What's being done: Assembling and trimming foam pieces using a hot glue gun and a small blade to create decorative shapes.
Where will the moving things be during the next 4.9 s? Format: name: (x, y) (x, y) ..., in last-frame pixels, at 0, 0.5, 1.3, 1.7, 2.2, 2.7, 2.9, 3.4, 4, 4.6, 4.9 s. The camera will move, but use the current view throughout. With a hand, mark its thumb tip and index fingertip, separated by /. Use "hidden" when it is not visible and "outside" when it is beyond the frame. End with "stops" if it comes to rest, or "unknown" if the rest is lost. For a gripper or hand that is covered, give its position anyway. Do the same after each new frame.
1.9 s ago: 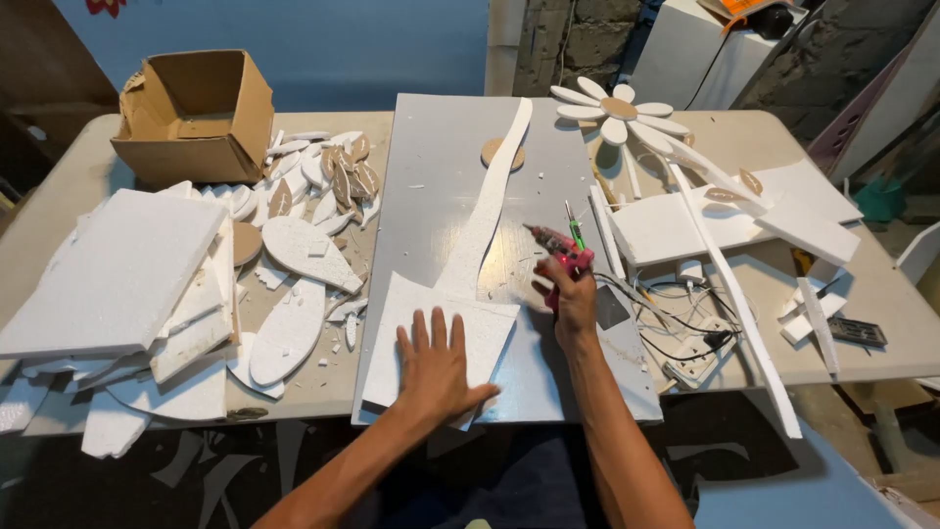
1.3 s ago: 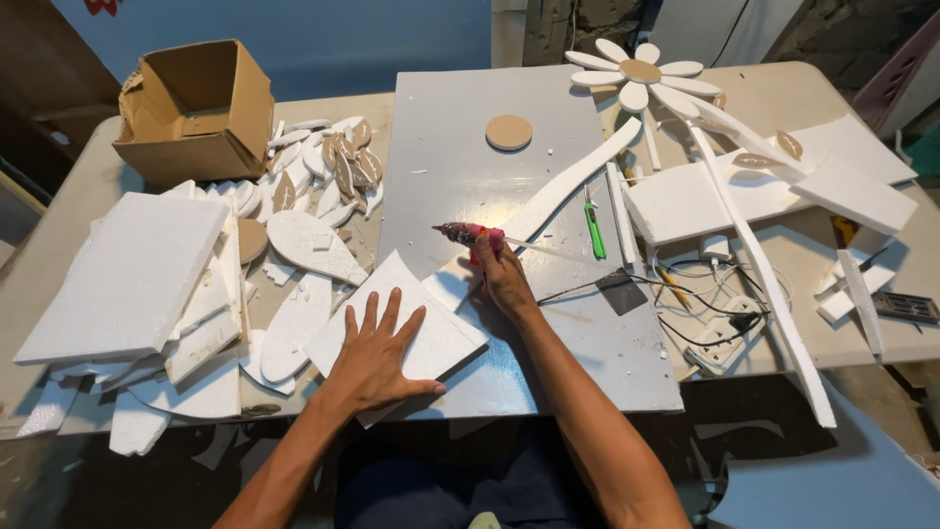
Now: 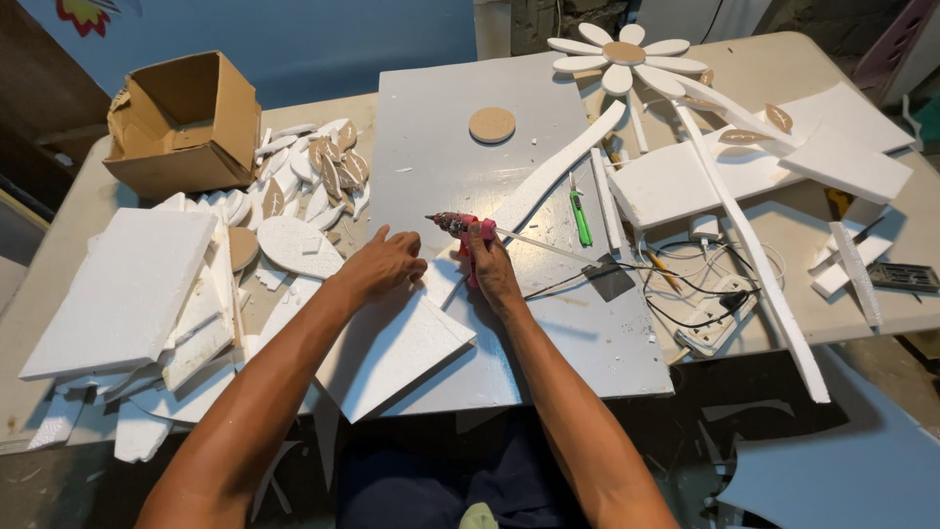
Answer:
pink hot glue gun: (470, 231) (469, 228) (475, 230) (529, 193) (549, 190) (527, 254) (534, 266) (527, 276) (523, 277) (523, 291) (515, 279)
white foam stem with pot-shaped base: (441, 279) (440, 278) (443, 281) (419, 265) (413, 242) (436, 275) (443, 272) (450, 265) stops
left hand: (407, 273)/(409, 280) (457, 317)/(467, 310) (457, 360)/(415, 293) (413, 324)/(403, 267) (358, 257)/(329, 251) (405, 245)/(392, 271) (465, 294)/(448, 264) (483, 329)/(463, 285) stops
right hand: (466, 219)/(458, 249) (468, 221)/(457, 241) (476, 213)/(462, 236) (555, 185)/(507, 174) (581, 183)/(532, 176) (520, 260)/(520, 263) (528, 268)/(531, 272) (519, 272)/(520, 282) (513, 279)/(518, 294) (506, 296)/(518, 311) (498, 281)/(510, 302)

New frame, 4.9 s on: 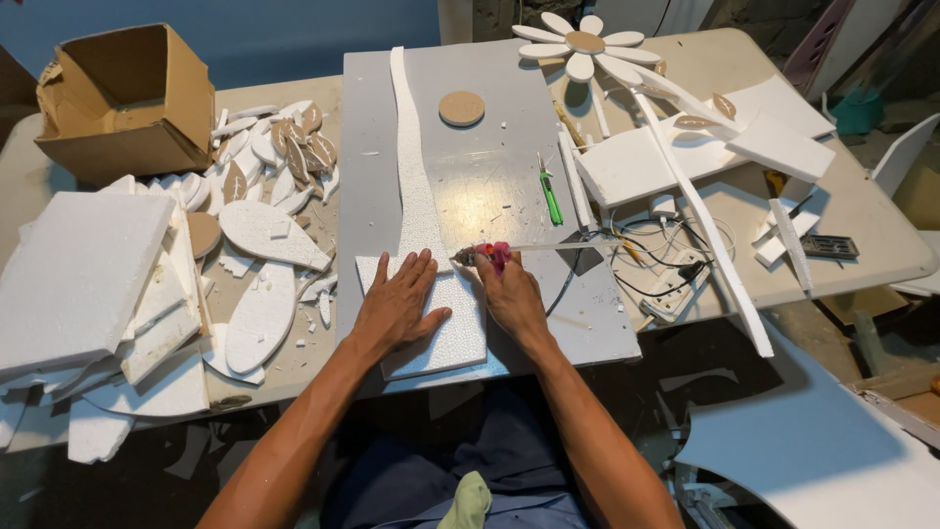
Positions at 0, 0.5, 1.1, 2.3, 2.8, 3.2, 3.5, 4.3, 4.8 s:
pink hot glue gun: (489, 257) (493, 265) (517, 224) (430, 303) (443, 302) (451, 302) (456, 301) (463, 299) (475, 298)
left hand: (451, 311)/(435, 266) (418, 208)/(408, 227) (507, 313)/(532, 321) (409, 272)/(380, 214) (409, 271)/(383, 217) (408, 270)/(381, 222) (409, 272)/(385, 224) (416, 267)/(428, 269) (421, 266)/(425, 274)
right hand: (474, 258)/(484, 280) (497, 283)/(497, 249) (516, 240)/(524, 206) (449, 313)/(421, 291) (459, 314)/(436, 290) (467, 312)/(446, 290) (479, 313)/(455, 290) (483, 320)/(462, 289) (495, 310)/(468, 288)

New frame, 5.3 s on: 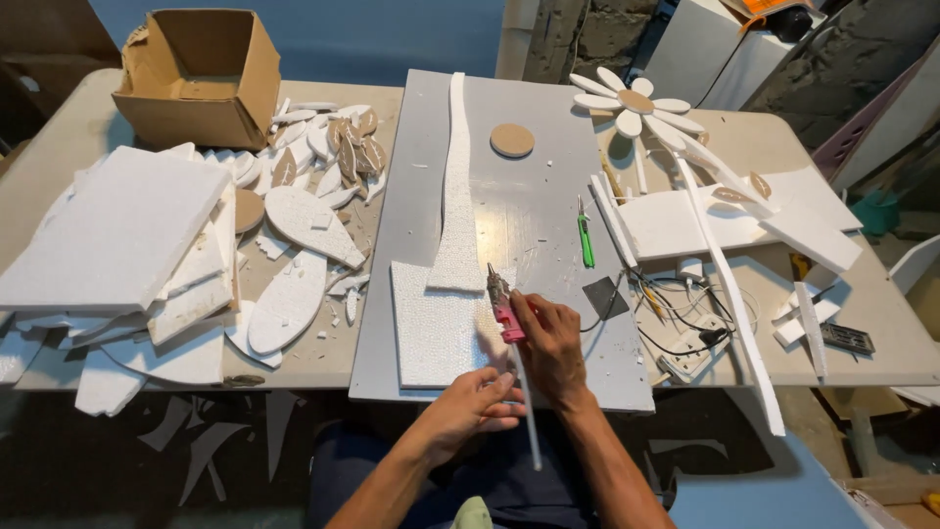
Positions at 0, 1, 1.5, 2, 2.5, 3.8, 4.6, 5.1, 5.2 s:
pink hot glue gun: (504, 306) (423, 237) (411, 242) (415, 237) (402, 254) (507, 260) (499, 276) (473, 320) (463, 325)
left hand: (514, 371)/(519, 385) (498, 325)/(462, 287) (499, 330)/(464, 291) (498, 328)/(465, 292) (500, 328)/(467, 292) (518, 323)/(510, 331) (445, 302)/(445, 277) (412, 254)/(401, 260) (405, 250)/(393, 265)
right hand: (515, 324)/(516, 293) (423, 256)/(435, 245) (423, 259)/(428, 248) (421, 254)/(433, 233) (410, 267)/(420, 249) (503, 282)/(519, 245) (491, 292)/(508, 262) (478, 340)/(473, 306) (471, 337)/(458, 311)

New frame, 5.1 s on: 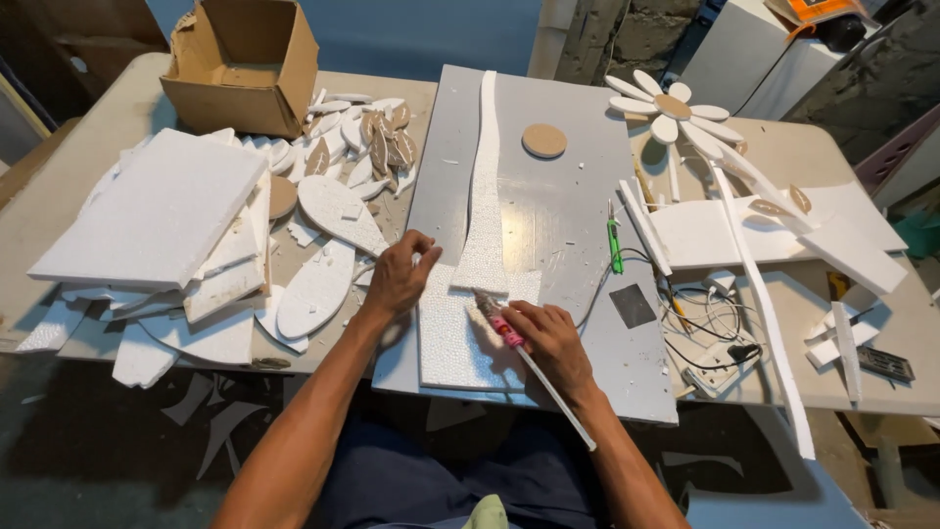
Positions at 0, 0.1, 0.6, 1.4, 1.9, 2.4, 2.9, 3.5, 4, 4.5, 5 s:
pink hot glue gun: (499, 322) (489, 327) (479, 317) (477, 319) (523, 326) (554, 299) (541, 288) (541, 320) (539, 302) (523, 320) (480, 318)
left hand: (441, 252)/(430, 257) (435, 247)/(422, 262) (463, 259)/(456, 229) (461, 274)/(454, 235) (461, 274)/(456, 237) (482, 278)/(484, 283) (481, 274)/(483, 278) (479, 279)/(477, 284) (449, 234)/(446, 250) (465, 256)/(455, 255) (469, 274)/(461, 263)
right hand: (503, 343)/(500, 308) (496, 339)/(485, 312) (495, 327)/(475, 302) (494, 330)/(470, 302) (542, 336)/(519, 310) (546, 311)/(547, 300) (533, 300)/(541, 300) (540, 338)/(542, 311) (536, 314)/(530, 293) (523, 338)/(519, 307) (498, 327)/(473, 304)

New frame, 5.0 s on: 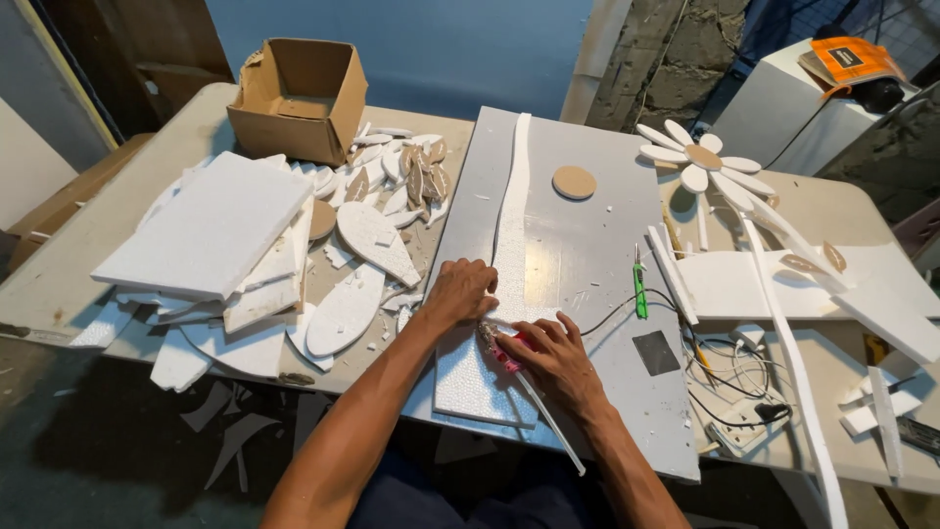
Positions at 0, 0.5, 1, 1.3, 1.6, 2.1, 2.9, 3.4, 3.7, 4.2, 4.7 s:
pink hot glue gun: (502, 350) (577, 352) (594, 322) (576, 315) (596, 299) (594, 302) (579, 315) (557, 289) (494, 271) (476, 271) (469, 277)
left hand: (493, 305)/(486, 294) (491, 306)/(483, 290) (521, 346)/(504, 311) (532, 325)/(511, 327) (594, 371)/(607, 388) (575, 356)/(562, 353) (534, 352)/(512, 295) (525, 348)/(514, 318) (530, 344)/(518, 318) (525, 347)/(513, 315) (526, 344)/(513, 310)
right hand: (520, 360)/(497, 336) (584, 370)/(572, 337) (584, 334)/(589, 337) (569, 333)/(583, 311) (596, 308)/(619, 287) (584, 315)/(607, 286) (563, 320)/(556, 323) (542, 298)/(550, 293) (491, 288)/(504, 285) (476, 289)/(492, 272) (474, 295)/(487, 276)

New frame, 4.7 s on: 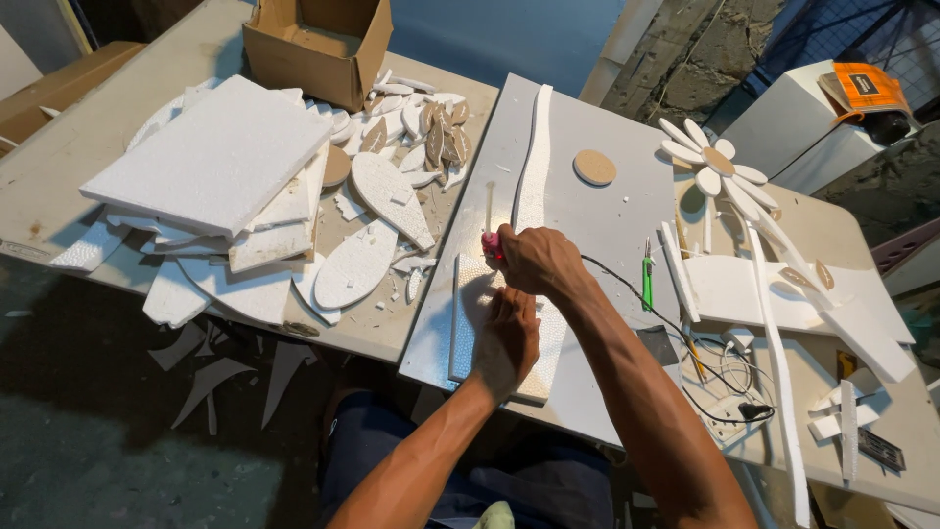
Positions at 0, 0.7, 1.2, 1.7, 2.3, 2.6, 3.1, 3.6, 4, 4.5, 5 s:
pink hot glue gun: (493, 247) (574, 266) (586, 293) (591, 297) (595, 295) (604, 295) (632, 305) (634, 305) (632, 303) stops
white foam stem with pot-shaped base: (517, 269) (520, 270) (523, 272) (529, 271) (524, 270) (532, 271) (540, 276) (551, 199) (522, 240) (512, 272) (520, 271)
left hand: (537, 322)/(530, 287) (533, 322)/(526, 306) (534, 295)/(523, 297) (507, 228)/(490, 252) (514, 279)/(508, 234) (543, 286)/(535, 260) (570, 318)/(547, 272) (561, 182)/(543, 163) (471, 219)/(484, 220) (417, 250)/(476, 271) (540, 307)/(513, 268)
right hand: (497, 266)/(511, 248) (571, 260)/(568, 264) (590, 295)/(577, 300) (603, 302)/(583, 300) (606, 301)/(584, 302) (619, 300)/(593, 294) (652, 318)/(622, 301) (652, 321)/(625, 303) (651, 316)/(625, 300) (648, 312)/(620, 297) (645, 311)/(620, 298)

